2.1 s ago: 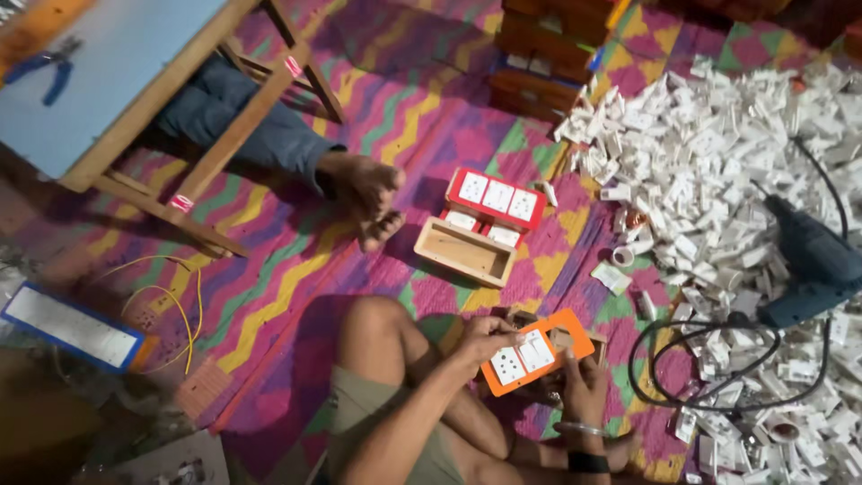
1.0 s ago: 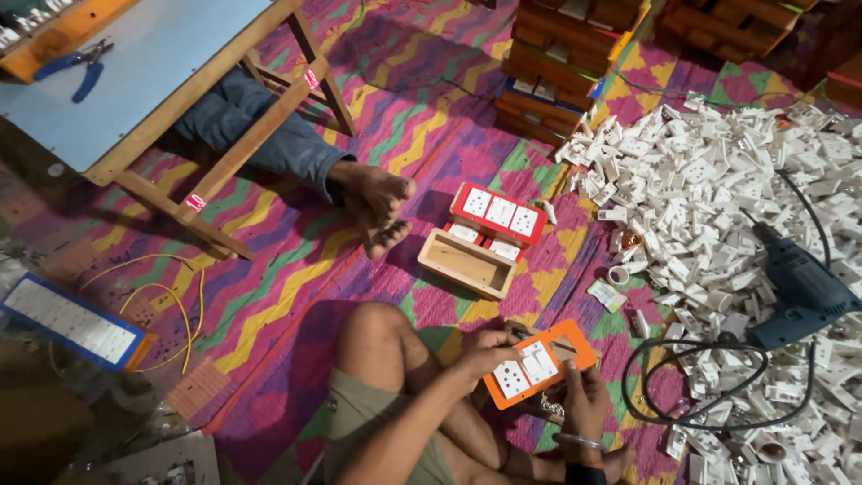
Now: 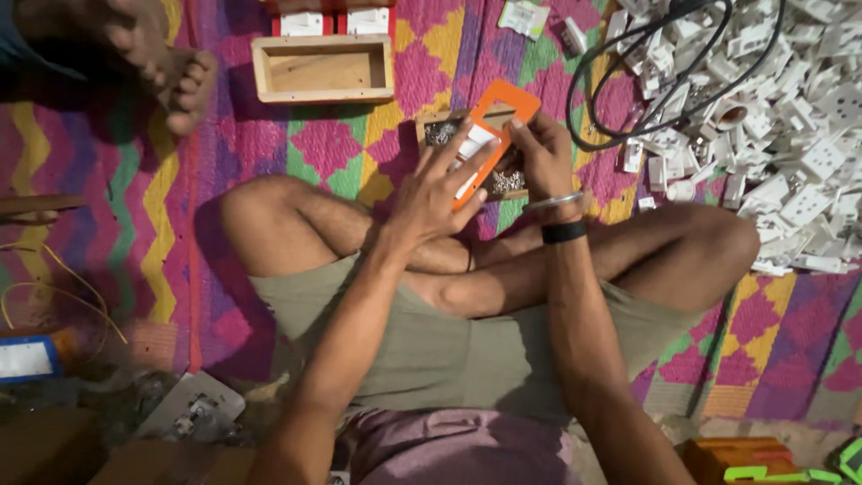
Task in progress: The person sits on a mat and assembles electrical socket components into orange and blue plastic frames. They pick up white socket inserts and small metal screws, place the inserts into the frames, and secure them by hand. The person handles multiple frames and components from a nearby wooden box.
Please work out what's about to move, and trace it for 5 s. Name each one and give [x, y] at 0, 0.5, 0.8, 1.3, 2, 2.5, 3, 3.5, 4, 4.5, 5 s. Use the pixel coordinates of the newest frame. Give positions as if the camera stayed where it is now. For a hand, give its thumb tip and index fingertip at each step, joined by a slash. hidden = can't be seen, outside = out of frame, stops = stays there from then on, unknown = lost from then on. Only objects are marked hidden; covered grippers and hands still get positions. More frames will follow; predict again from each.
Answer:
orange plastic switch plate: [482, 145] [440, 129] [433, 131] [443, 138] [435, 139] [433, 141] [413, 133] [407, 137] [403, 130] [414, 136] [414, 137]
left hand: [482, 197]/[493, 145] [412, 145]/[443, 135] [397, 148]/[433, 140] [408, 156]/[441, 152] [404, 159]/[427, 157] [399, 159]/[430, 157] [374, 144]/[402, 139] [368, 148]/[401, 140] [368, 147]/[402, 142] [379, 156]/[406, 155] [381, 157]/[406, 156]
right hand: [517, 119]/[506, 123] [485, 174]/[487, 176] [476, 162]/[479, 163] [467, 145]/[463, 149] [451, 149]/[454, 147] [474, 136]/[459, 162] [446, 166]/[443, 144] [450, 165]/[445, 151] [465, 169]/[470, 173] [432, 158]/[430, 161] [424, 155]/[429, 156]

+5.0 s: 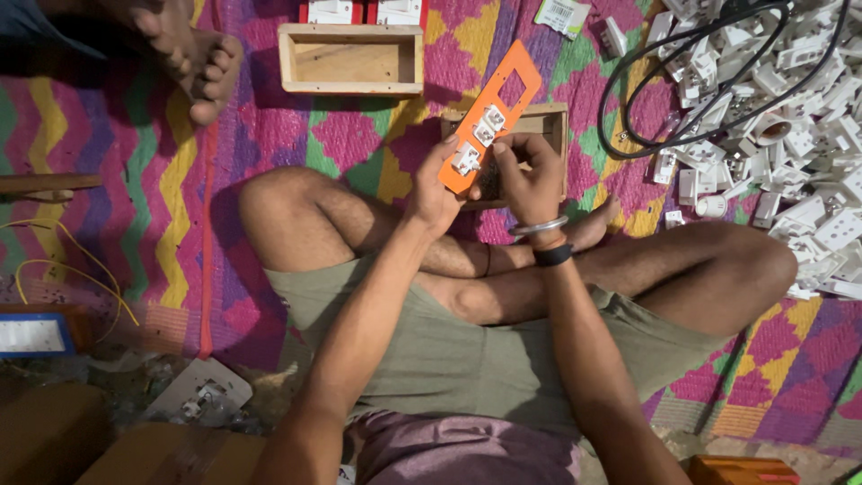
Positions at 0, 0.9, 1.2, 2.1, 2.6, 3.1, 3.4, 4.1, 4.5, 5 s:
orange plastic switch plate: [488, 119] [471, 118] [467, 116] [458, 107] [473, 113] [479, 120] [484, 120] [506, 140] stops
left hand: [448, 139]/[474, 140] [425, 130]/[458, 126] [423, 132]/[455, 126] [414, 126]/[446, 122] [434, 128]/[463, 129] [446, 135]/[471, 132] [453, 136]/[475, 130] [480, 149]/[503, 120] [481, 150]/[503, 124] [488, 158]/[501, 128]
right hand: [500, 140]/[505, 142] [501, 165]/[493, 138] [510, 163]/[502, 132] [539, 151]/[538, 149] [511, 176]/[507, 172] [512, 179]/[506, 169] [512, 184]/[505, 173] [527, 134]/[526, 125] [522, 132]/[525, 126] [528, 122]/[534, 124]

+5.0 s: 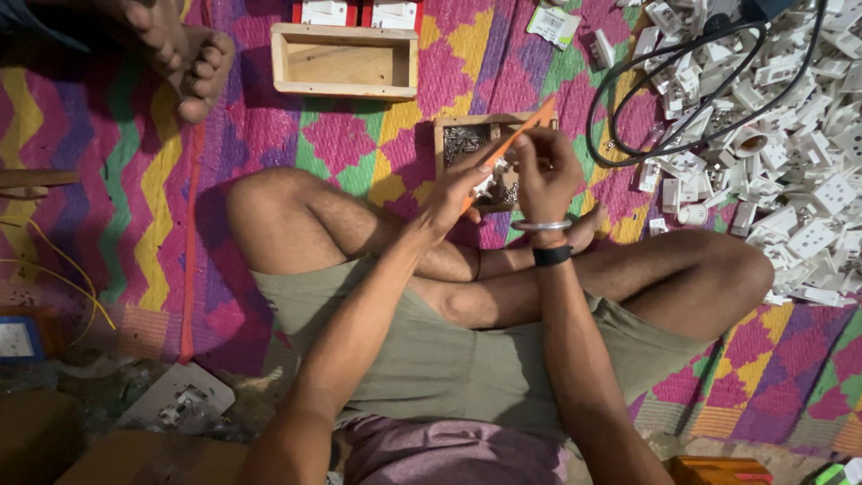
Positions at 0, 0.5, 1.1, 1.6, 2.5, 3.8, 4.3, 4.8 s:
orange plastic switch plate: [506, 154] [509, 161] [485, 134] [491, 142] [500, 144] [519, 148] [471, 126] [475, 120]
left hand: [485, 167]/[497, 139] [485, 169]/[501, 143] [455, 146]/[473, 127] [465, 148]/[479, 138] [477, 153]/[487, 150] [498, 198]/[507, 159] [465, 167]/[437, 96] [470, 165]/[446, 93]
right hand: [522, 134]/[528, 136] [530, 139]/[545, 144] [544, 165]/[547, 160] [519, 158]/[528, 160] [502, 151]/[507, 146] [569, 121]/[561, 135] outside [653, 51]/[654, 20]

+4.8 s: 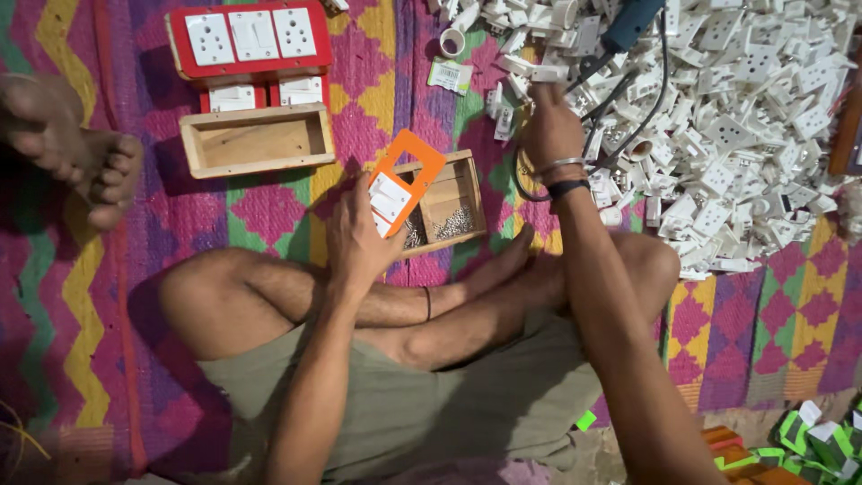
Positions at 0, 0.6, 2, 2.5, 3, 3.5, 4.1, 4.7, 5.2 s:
orange plastic switch plate: [396, 189] [397, 187] [404, 200] [417, 221] [419, 214] [412, 216] [374, 208] [389, 213] [397, 215]
white socket insert: hidden hidden [585, 108] [463, 231] [458, 197] [439, 201] [396, 191] [413, 196] [422, 200]
left hand: [401, 227]/[365, 171] [400, 219]/[367, 168] [406, 227]/[373, 174] [400, 251]/[399, 193] [394, 239]/[396, 185] [409, 239]/[389, 188] [381, 226]/[352, 181] [393, 228]/[370, 184] [398, 233]/[381, 185]
right hand: [529, 109]/[524, 86] [582, 84]/[600, 55] [599, 94]/[595, 90] [477, 213]/[476, 216] [467, 213]/[461, 215] [484, 194]/[493, 208] [407, 248]/[407, 235] [440, 224]/[435, 220] [439, 212]/[441, 207]

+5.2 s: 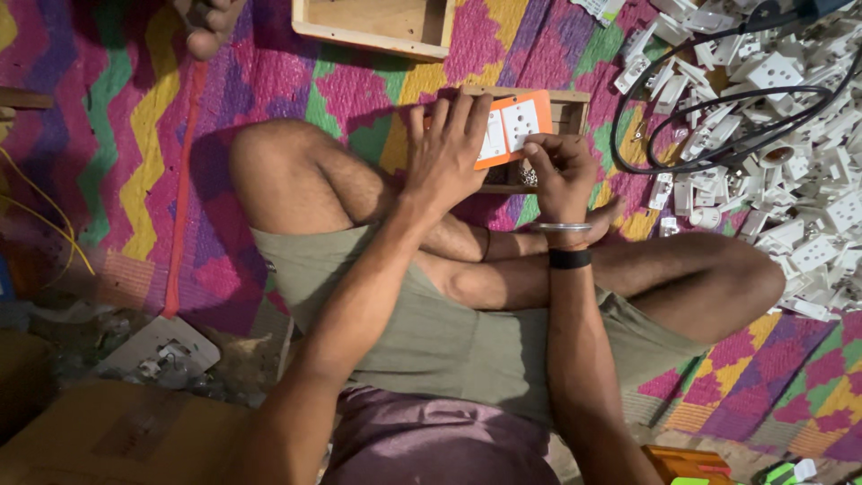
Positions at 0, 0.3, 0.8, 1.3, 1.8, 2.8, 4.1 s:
orange plastic switch plate: [488, 135] [490, 131] [492, 130] [464, 103] [481, 112] [514, 141] [496, 113]
white socket insert: [520, 125] [522, 121] [524, 120] [491, 83] [510, 97] [546, 138] [516, 79]
left hand: [479, 155]/[484, 94] [489, 151]/[485, 89] [484, 148]/[486, 87] [469, 127]/[443, 59] [478, 139]/[467, 71] [485, 156]/[516, 99] [486, 145]/[497, 68]
right hand: [529, 146]/[533, 141] [524, 144]/[530, 139] [529, 146]/[540, 143] [486, 166]/[490, 153] [500, 168]/[506, 156] [552, 129]/[563, 124] [537, 166]/[537, 154]

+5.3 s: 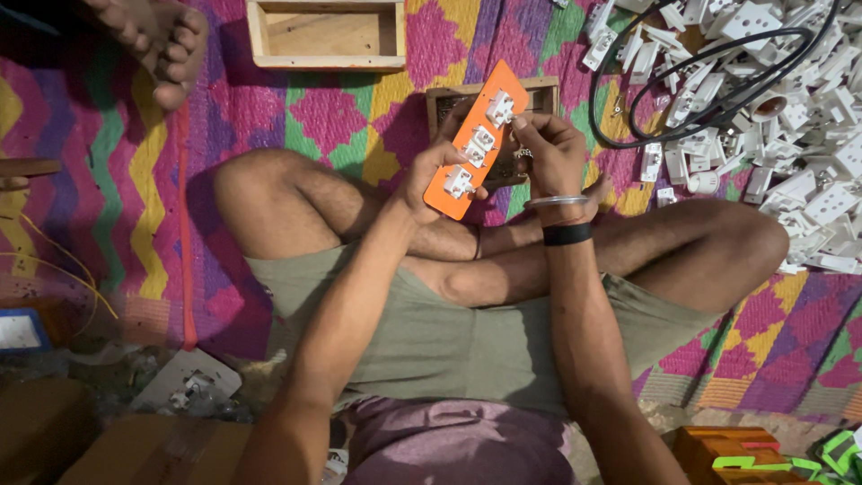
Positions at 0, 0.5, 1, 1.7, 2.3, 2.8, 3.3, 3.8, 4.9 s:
orange plastic switch plate: [477, 140] [472, 142] [464, 137] [456, 128] [460, 130] [467, 133] [483, 149] [483, 154] [493, 145]
white socket insert: [500, 109] [495, 106] [484, 100] [473, 90] [476, 94] [485, 99] [507, 118] [507, 130] hidden
left hand: [465, 151]/[485, 121] [445, 147]/[484, 135] [435, 141]/[475, 122] [433, 131]/[473, 117] [444, 134]/[473, 122] [459, 143]/[459, 90] [479, 167]/[487, 106] [482, 165]/[492, 107] [499, 155]/[504, 107]
right hand: [521, 120]/[517, 122] [512, 119]/[518, 123] [497, 138]/[510, 98] [535, 132]/[532, 140] [507, 162]/[511, 164] [515, 160]/[517, 159] [525, 117]/[527, 109] [518, 116]/[517, 108] [516, 100]/[524, 97]

